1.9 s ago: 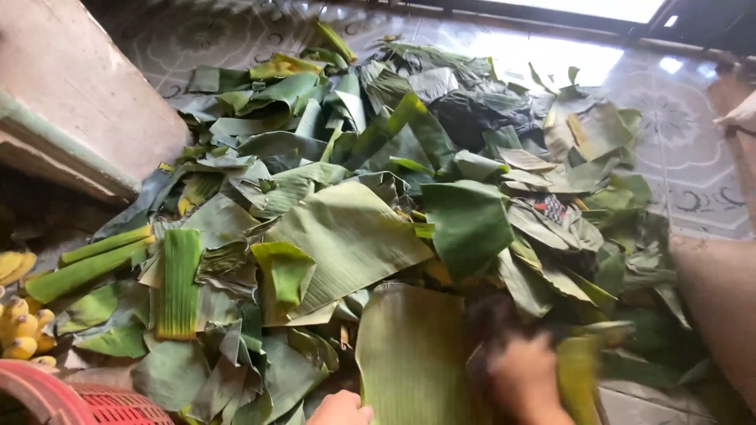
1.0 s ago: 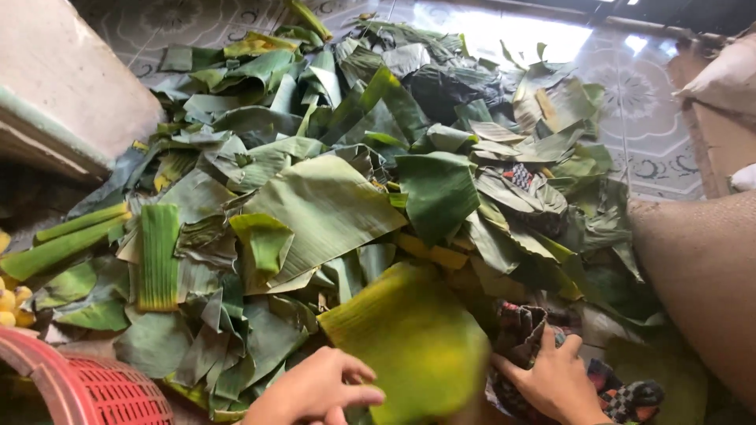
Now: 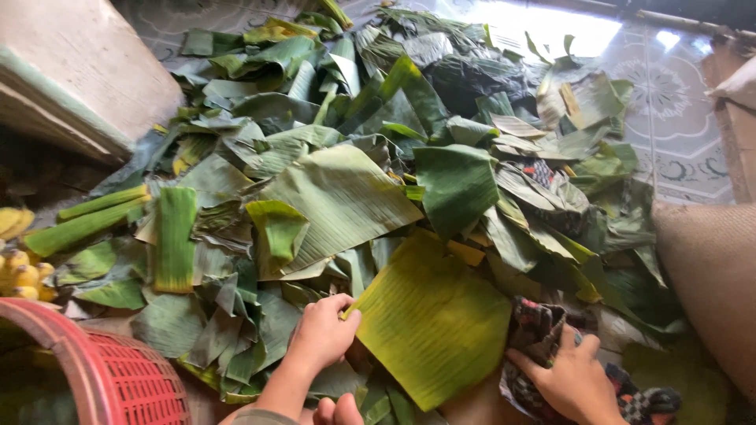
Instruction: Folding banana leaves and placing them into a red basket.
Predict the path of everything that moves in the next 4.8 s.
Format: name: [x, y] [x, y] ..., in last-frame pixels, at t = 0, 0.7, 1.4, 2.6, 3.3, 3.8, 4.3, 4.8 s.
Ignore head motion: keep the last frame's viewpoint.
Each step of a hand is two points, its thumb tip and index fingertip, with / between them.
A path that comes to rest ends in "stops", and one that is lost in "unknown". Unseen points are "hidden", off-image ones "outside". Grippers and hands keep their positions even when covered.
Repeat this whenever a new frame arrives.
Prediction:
yellow-green square banana leaf piece: [429, 321] [437, 352] [440, 337] [439, 345] [434, 339] [435, 341] [441, 344] [445, 353]
left hand: [353, 316]/[357, 312] [358, 343]/[359, 345] [362, 331]/[355, 338] [357, 332]/[353, 340] [352, 329]/[347, 336] [357, 338]/[351, 343] [377, 343]/[364, 355] [392, 348]/[383, 352]

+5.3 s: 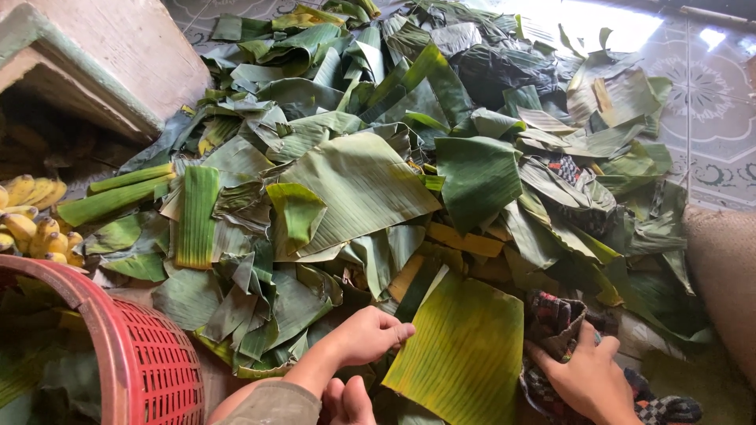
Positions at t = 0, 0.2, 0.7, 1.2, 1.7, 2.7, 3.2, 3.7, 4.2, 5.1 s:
yellow-green square banana leaf piece: [461, 348] [461, 351] [460, 353] [418, 306] [445, 326] [433, 317] [436, 315] [436, 319] [432, 321] [424, 320]
left hand: [409, 330]/[401, 350] [411, 343]/[403, 353] [402, 356]/[397, 360] [356, 279]/[352, 271] [389, 310]/[387, 301] [379, 308]/[368, 295] [377, 289]/[373, 293] [378, 301]/[371, 299] [369, 299]/[369, 299] [364, 303]/[358, 307]

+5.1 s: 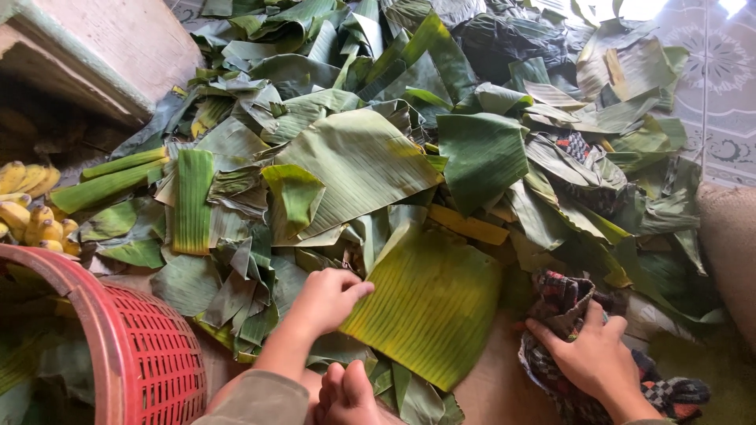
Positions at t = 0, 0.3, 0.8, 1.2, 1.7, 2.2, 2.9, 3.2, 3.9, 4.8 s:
yellow-green square banana leaf piece: [428, 305] [427, 309] [438, 314] [447, 322] [443, 305] [447, 308] [455, 317] [455, 321] [458, 312] [453, 314]
left hand: [366, 288]/[360, 292] [366, 307]/[364, 312] [375, 314]/[364, 319] [390, 347]/[371, 352] [385, 297]/[371, 314] [372, 302]/[369, 331] [390, 360]/[392, 349] [390, 358]/[380, 354] [418, 279]/[417, 281] [407, 279]/[399, 277]
right hand: [532, 323]/[585, 312] [531, 324]/[584, 316] [533, 324]/[583, 316] [530, 323]/[583, 315] [532, 323]/[581, 316] [544, 315]/[579, 321] [545, 312]/[582, 321] [545, 313]/[581, 320] [547, 307]/[585, 315] [548, 305]/[585, 310]

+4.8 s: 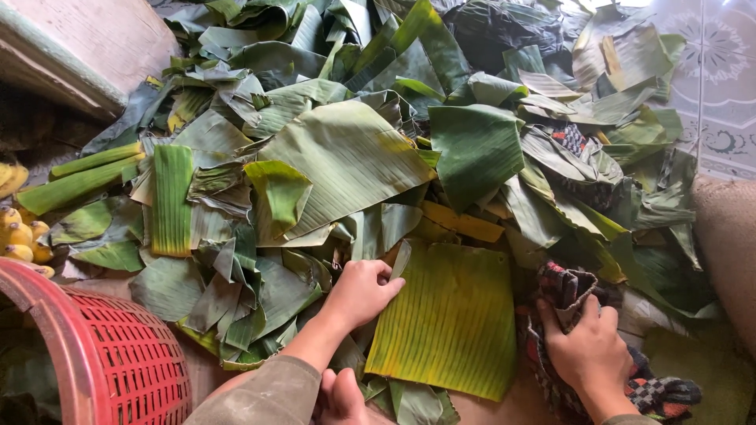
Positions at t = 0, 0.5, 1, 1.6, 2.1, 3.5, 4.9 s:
left hand: [398, 283]/[390, 280] [391, 281]/[388, 286] [397, 278]/[385, 286] [400, 284]/[383, 291] [403, 283]/[388, 278] [391, 266]/[377, 274] [410, 275]/[400, 266]

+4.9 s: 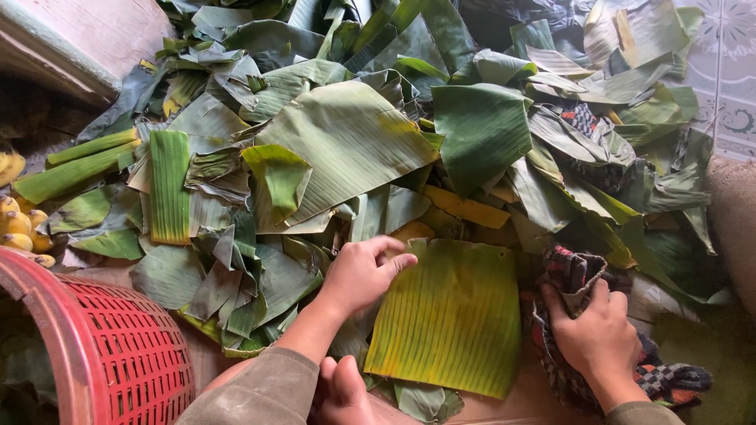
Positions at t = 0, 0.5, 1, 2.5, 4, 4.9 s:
yellow-green square banana leaf piece: [448, 316] [446, 316] [447, 326] [451, 290] [456, 306] [451, 288]
left hand: [410, 261]/[400, 252] [396, 254]/[387, 263] [397, 260]/[390, 271] [393, 269]/[388, 273] [396, 308]/[378, 310] [386, 298]/[377, 303]

